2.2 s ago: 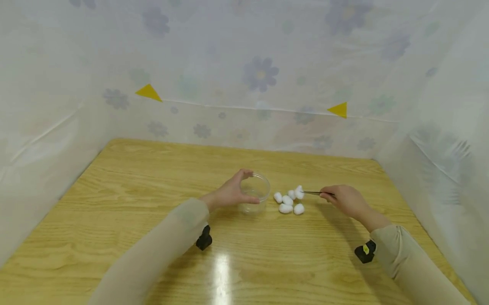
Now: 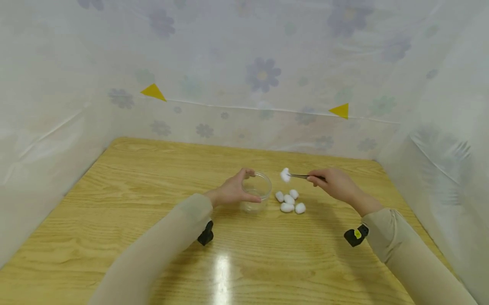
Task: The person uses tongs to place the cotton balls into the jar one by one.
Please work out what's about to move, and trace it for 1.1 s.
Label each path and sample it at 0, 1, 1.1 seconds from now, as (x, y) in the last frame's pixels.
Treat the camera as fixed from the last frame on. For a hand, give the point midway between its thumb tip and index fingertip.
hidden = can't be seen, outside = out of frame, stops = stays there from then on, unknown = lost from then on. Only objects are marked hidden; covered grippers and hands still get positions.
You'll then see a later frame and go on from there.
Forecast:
metal tongs: (307, 177) (285, 172) (284, 172)
white cotton ball: (286, 175) (263, 172) (263, 172)
right hand: (309, 181) (288, 175) (287, 176)

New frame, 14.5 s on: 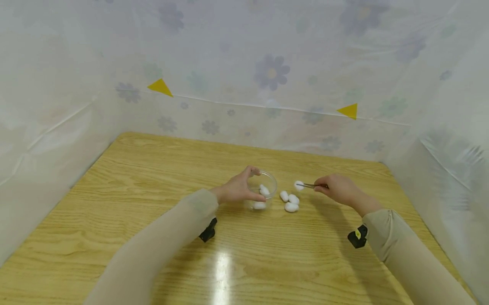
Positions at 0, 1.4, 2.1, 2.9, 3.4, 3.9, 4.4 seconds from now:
metal tongs: (314, 186) (309, 178) (298, 175) (285, 176) (280, 177) stops
white cotton ball: (299, 185) (293, 177) (281, 175) (270, 176) (265, 177) stops
right hand: (317, 191) (311, 182) (301, 180) (287, 180) (283, 180) stops

